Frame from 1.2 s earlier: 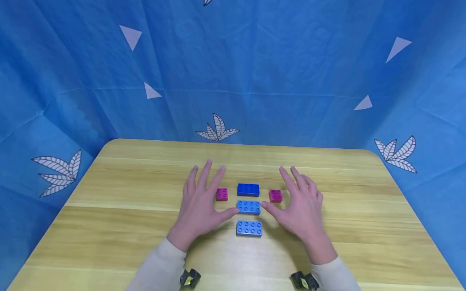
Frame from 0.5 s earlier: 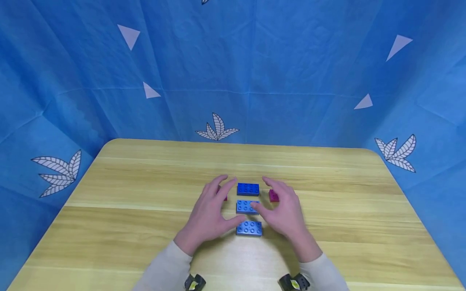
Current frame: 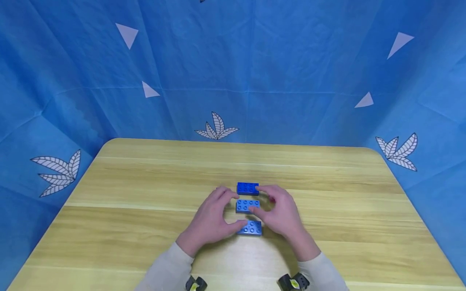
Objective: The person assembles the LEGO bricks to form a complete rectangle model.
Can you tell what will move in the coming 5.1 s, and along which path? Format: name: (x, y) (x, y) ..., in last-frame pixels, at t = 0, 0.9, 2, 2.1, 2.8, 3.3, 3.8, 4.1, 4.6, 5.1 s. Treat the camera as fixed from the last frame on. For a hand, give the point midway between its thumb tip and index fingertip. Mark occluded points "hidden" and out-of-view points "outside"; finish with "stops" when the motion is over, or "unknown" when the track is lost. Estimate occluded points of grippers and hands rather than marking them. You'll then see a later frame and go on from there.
light blue 2x4 LEGO brick: (250, 228) (250, 228) (249, 227) (249, 227) (245, 225) (241, 223) (238, 221) stops
light blue 2x4 LEGO brick: (248, 206) (248, 206) (248, 206) (248, 206) (249, 205) (251, 206) (254, 207) (256, 208) stops
left hand: (245, 209) (247, 218) (245, 227) (245, 228) (242, 226) (238, 224) (236, 222) stops
right hand: (254, 197) (255, 204) (255, 205) (255, 205) (257, 205) (257, 206) (259, 207) (261, 208) stops

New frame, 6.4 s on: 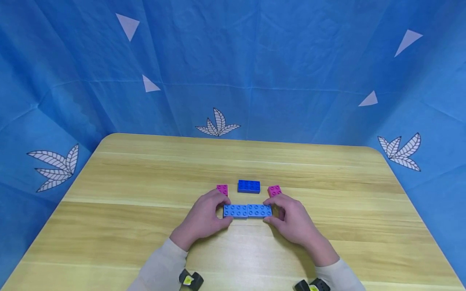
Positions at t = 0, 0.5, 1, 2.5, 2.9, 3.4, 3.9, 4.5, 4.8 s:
right hand: (265, 211) (265, 211) (266, 212) (263, 196) (261, 192) (260, 189) (259, 187) stops

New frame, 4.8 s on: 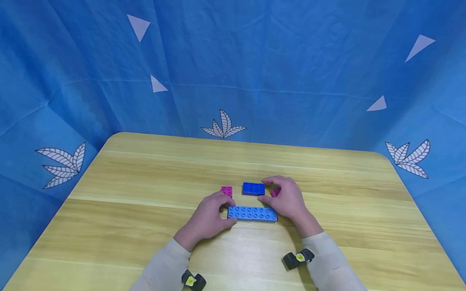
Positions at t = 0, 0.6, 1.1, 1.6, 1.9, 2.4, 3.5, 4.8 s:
dark blue 2x4 LEGO brick: (253, 189) (254, 189) (255, 188) (256, 188) (255, 188) (255, 193) (254, 205) (253, 210)
right hand: (261, 189) (261, 188) (262, 187) (262, 188) (262, 189) (263, 193) (262, 207) (262, 211)

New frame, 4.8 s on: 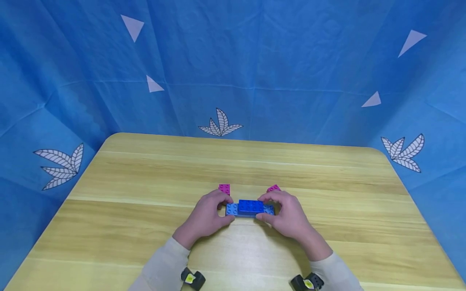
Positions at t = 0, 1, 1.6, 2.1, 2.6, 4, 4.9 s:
left hand: (236, 210) (243, 205) stops
right hand: (259, 208) (259, 208) (259, 209) (259, 209) (258, 209) (258, 209) (268, 211)

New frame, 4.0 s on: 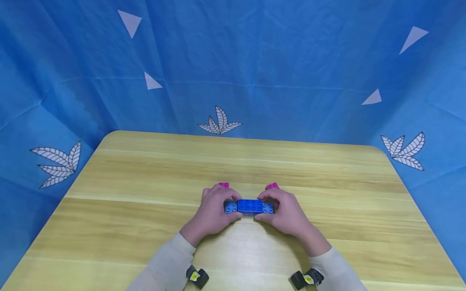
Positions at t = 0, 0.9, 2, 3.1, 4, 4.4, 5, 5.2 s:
magenta 2x2 LEGO brick: (224, 185) (224, 185) (223, 188) (227, 197) (231, 204) stops
left hand: (243, 207) (241, 204) (225, 188) (229, 196) (234, 204) stops
right hand: (257, 208) (267, 210) stops

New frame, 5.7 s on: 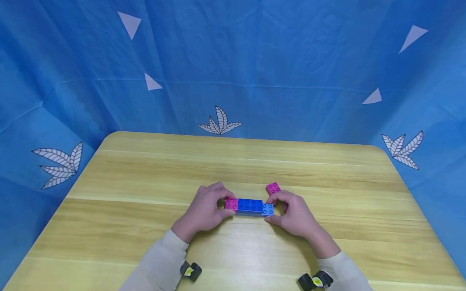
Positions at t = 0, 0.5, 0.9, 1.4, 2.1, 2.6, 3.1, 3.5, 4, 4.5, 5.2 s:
magenta 2x2 LEGO brick: (273, 188) (273, 188) (273, 188) (273, 188) (273, 188) (273, 188) (274, 188) (273, 188) (273, 188) (275, 191) (273, 199)
right hand: (268, 211) (268, 211) (268, 211) (268, 211) (271, 208) (278, 192) (274, 189) (272, 189) (272, 189) (274, 191) (273, 201)

